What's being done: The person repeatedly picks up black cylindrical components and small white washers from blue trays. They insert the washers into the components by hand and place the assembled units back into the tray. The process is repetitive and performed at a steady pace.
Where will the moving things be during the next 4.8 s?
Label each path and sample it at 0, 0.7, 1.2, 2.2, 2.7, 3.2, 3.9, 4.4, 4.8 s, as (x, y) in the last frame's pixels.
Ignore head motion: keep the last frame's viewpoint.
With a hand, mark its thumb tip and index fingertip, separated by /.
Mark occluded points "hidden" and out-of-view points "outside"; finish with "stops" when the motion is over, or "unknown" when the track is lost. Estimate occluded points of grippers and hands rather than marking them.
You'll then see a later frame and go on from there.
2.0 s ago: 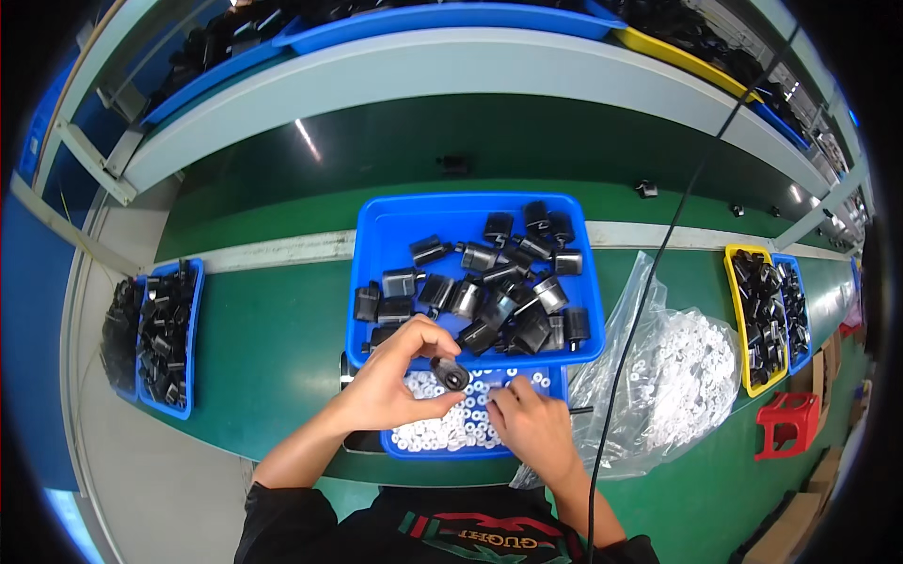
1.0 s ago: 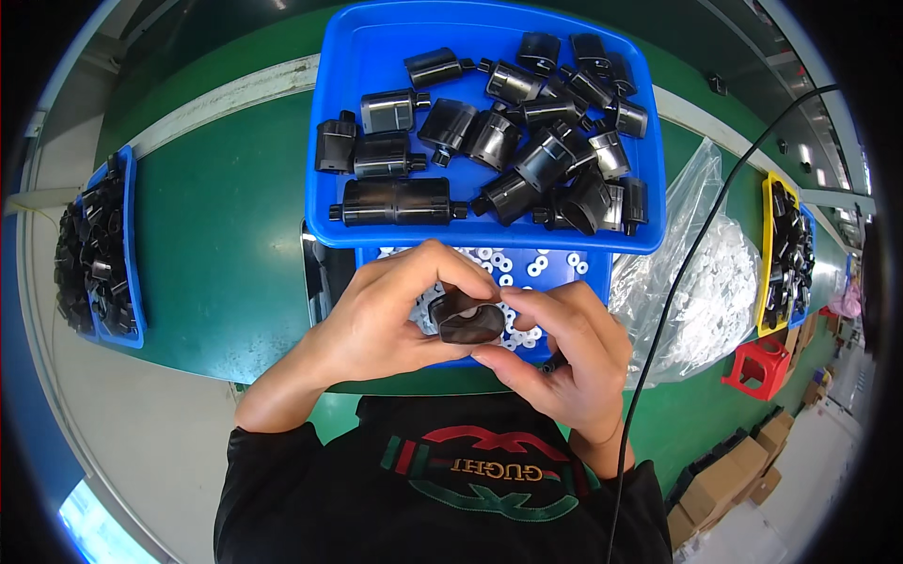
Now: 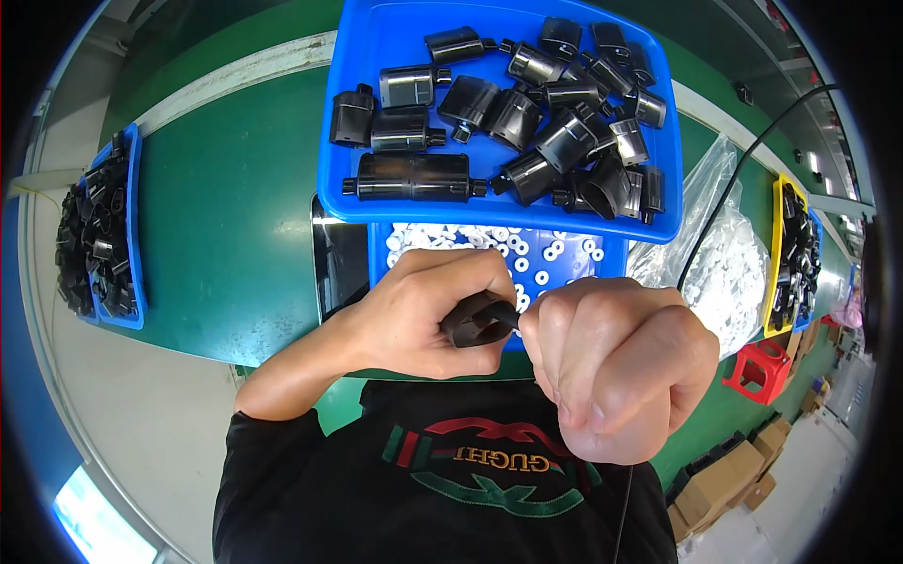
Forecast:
black plastic component: (476, 320) (463, 323) (410, 270) outside outside stops
black plastic component: (456, 45) (456, 45) (456, 45) (456, 45) (456, 45) (456, 45) (453, 45) (427, 140) (449, 250)
thin black rod tool: (508, 317) hidden hidden (616, 293) (600, 280) (605, 284) (630, 300) stops
left hand: (490, 344)/(506, 307) (483, 348)/(496, 309) (444, 296)/(441, 249) outside unknown
right hand: (567, 372)/(583, 420) (529, 364)/(554, 398) (577, 299)/(573, 284) (528, 288)/(533, 279) (520, 280)/(525, 269) (525, 281)/(529, 268) (530, 279)/(538, 263) (522, 279)/(540, 261) (531, 281)/(530, 266)

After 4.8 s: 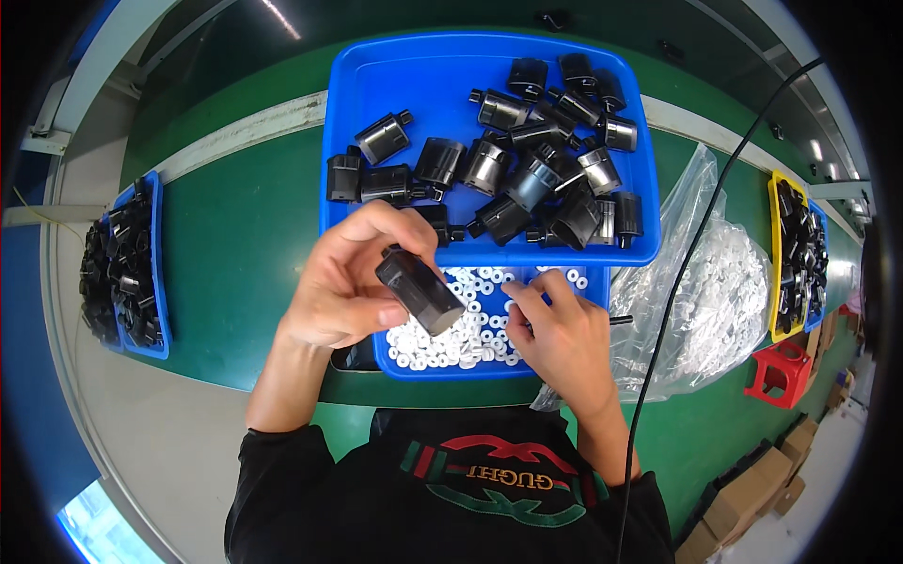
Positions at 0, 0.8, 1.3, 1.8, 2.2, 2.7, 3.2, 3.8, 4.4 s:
black plastic component: (420, 290) (489, 325) (489, 340) (469, 350) (462, 354) (463, 362) (458, 354) (458, 364) (429, 343)
thin black rod tool: (619, 320) (569, 389) (556, 385) (569, 344) (489, 357) (469, 355) (468, 358) (467, 363) (499, 372)
left hand: (396, 319)/(406, 237) (476, 349)/(497, 299) (472, 368)/(500, 300) (471, 379)/(494, 336) (466, 369)/(471, 331) (470, 381)/(478, 340) (471, 376)/(476, 334) (465, 388)/(474, 346) (438, 362)/(441, 322)
right hand: (521, 312)/(518, 297) (518, 364)/(518, 330) (494, 376)/(501, 314) (620, 451)/(660, 454) (514, 475)/(581, 468) (481, 460)/(530, 458) (465, 435)/(515, 428) (476, 445)/(511, 452) (587, 480)/(619, 484)

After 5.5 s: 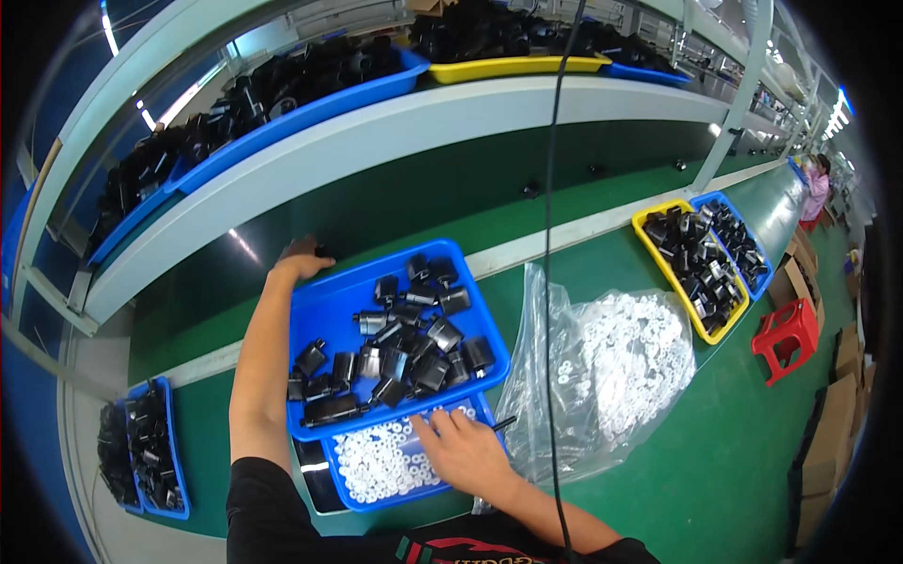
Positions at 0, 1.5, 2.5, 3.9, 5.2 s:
black plastic component: (419, 269) (392, 459) (409, 484) (448, 477) (394, 474)
thin black rod tool: (502, 424) (508, 425) (430, 487) hidden (350, 454)
left hand: (332, 262)/(311, 245) (375, 463)/(361, 434) (399, 486)/(381, 439) (417, 491)/(402, 456) (401, 475)/(379, 454)
right hand: (437, 445)/(422, 416) (442, 443)/(438, 431) (399, 487)/(386, 452) (376, 481)/(404, 494) (360, 486)/(384, 486)

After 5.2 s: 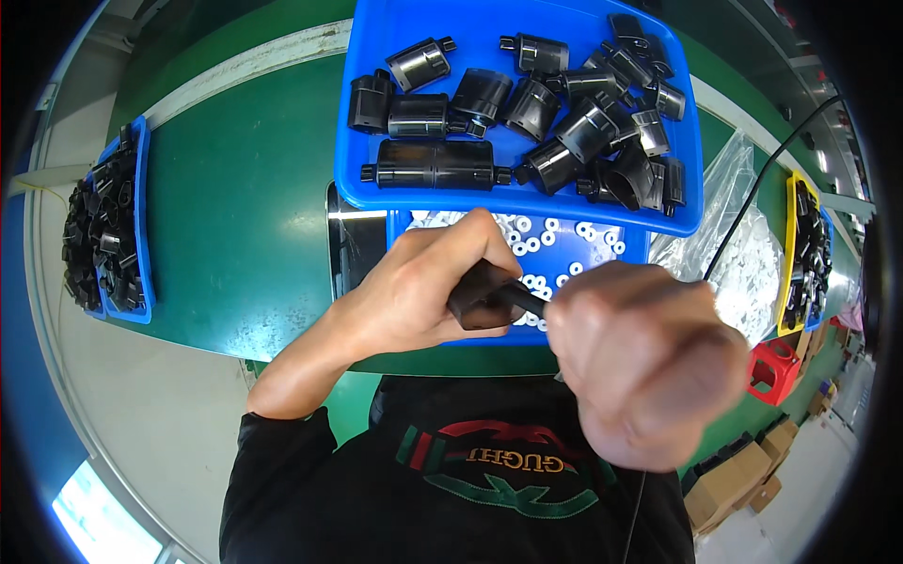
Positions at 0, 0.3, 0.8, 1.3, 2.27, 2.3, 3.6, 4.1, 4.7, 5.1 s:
black plastic component: (484, 296) (480, 298) (479, 294) (463, 275) (458, 280) (460, 278) outside outside hidden hidden
black plastic component: (540, 54) (540, 54) (540, 54) (540, 54) (540, 54) (540, 54) hidden (504, 64) (479, 241) (523, 291)
thin black rod tool: (528, 300) (499, 299) (502, 293) (506, 285) hidden hidden (644, 303) (652, 301) (633, 349) (630, 360)
small white washer: hidden hidden hidden hidden hidden hidden hidden hidden (592, 309) (568, 311)
left hand: (522, 319)/(500, 272) (511, 321)/(494, 271) (511, 312)/(487, 263) (492, 303)/(484, 252) (479, 281)/(468, 256) (480, 278)/(470, 253) (566, 59)/(576, 33) (512, 80)/(537, 41) (475, 266)/(520, 211) (523, 303)/(550, 257)
right hand: (552, 397)/(614, 415) (541, 365)/(580, 402) (508, 328)/(536, 367) (640, 342)/(650, 337) (503, 349)/(545, 376) (510, 358)/(550, 385) (570, 268)/(576, 255) (563, 270)/(582, 270) (587, 316)/(610, 298) (555, 317)/(588, 293)

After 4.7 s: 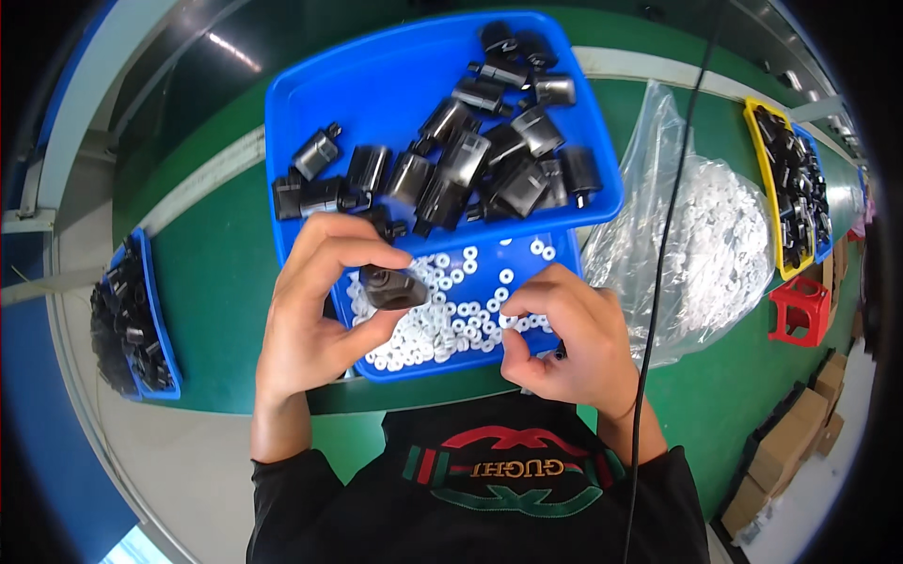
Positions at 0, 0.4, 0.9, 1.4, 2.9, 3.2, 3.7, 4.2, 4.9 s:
black plastic component: (394, 288) (443, 313) (440, 321) (456, 339) (435, 339) (432, 331) (400, 336) (391, 334) (386, 336)
thin black rod tool: (562, 350) (537, 364) (518, 356) (529, 372) (515, 380) (514, 372) (475, 302) (405, 330) (394, 330)
small white washer: (506, 321) (467, 331) hidden hidden hidden hidden hidden hidden hidden
left hand: (390, 310)/(398, 258) (448, 330)/(445, 287) (469, 340)/(439, 294) (440, 396)/(382, 250) (430, 387)/(400, 260) (436, 382)/(415, 268) (440, 367)/(430, 304) (443, 351)/(410, 307) (457, 362)/(416, 312)
right hand: (510, 329)/(514, 309) (464, 338)/(472, 311) (447, 354)/(456, 300) (457, 377)/(469, 294) (449, 372)/(456, 304) (450, 369)/(457, 297) (542, 394)/(513, 338) (451, 432)/(509, 439) (426, 387)/(468, 400)

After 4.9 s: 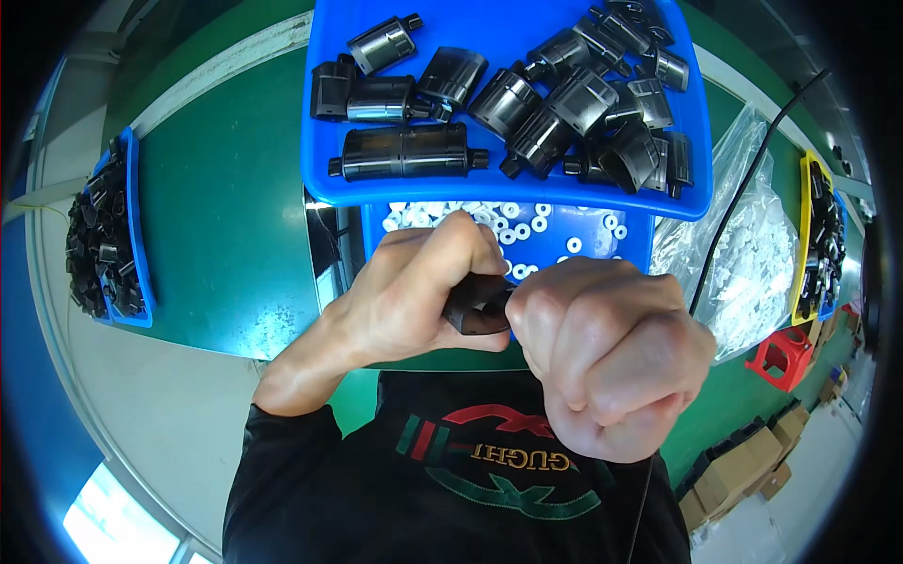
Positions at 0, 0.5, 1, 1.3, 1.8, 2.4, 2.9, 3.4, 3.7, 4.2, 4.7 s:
black plastic component: (477, 305) (411, 274) outside outside outside outside outside outside outside hidden hidden
black plastic component: (382, 45) (382, 45) (382, 45) (382, 45) (382, 45) (382, 45) (382, 45) (354, 61) (420, 163) (525, 288) (530, 296)
thin black rod tool: (501, 302) (664, 310) (655, 282) (652, 284) (645, 295) (659, 286) (669, 290) (671, 289) (671, 290) (636, 351) (606, 358)
small white washer: hidden hidden hidden hidden hidden hidden hidden hidden (571, 258) (602, 326) hidden
left hand: (516, 336)/(487, 268) (467, 274)/(431, 218) (408, 74)/(392, 24) outside outside (590, 163)/(591, 60) (587, 108)/(589, 3) (352, 70)/(345, 15) (413, 202)/(418, 118) (505, 328)/(512, 236) (523, 321)/(512, 257)
right hand: (554, 398)/(586, 412) (672, 475)/(666, 464) (556, 269)/(562, 245) (560, 274)/(569, 246) (553, 274)/(554, 251) (557, 282)/(556, 257) (571, 267)/(572, 250) (572, 268)/(572, 255) (576, 267)/(580, 254) (567, 345)/(608, 308) (511, 333)/(539, 279)

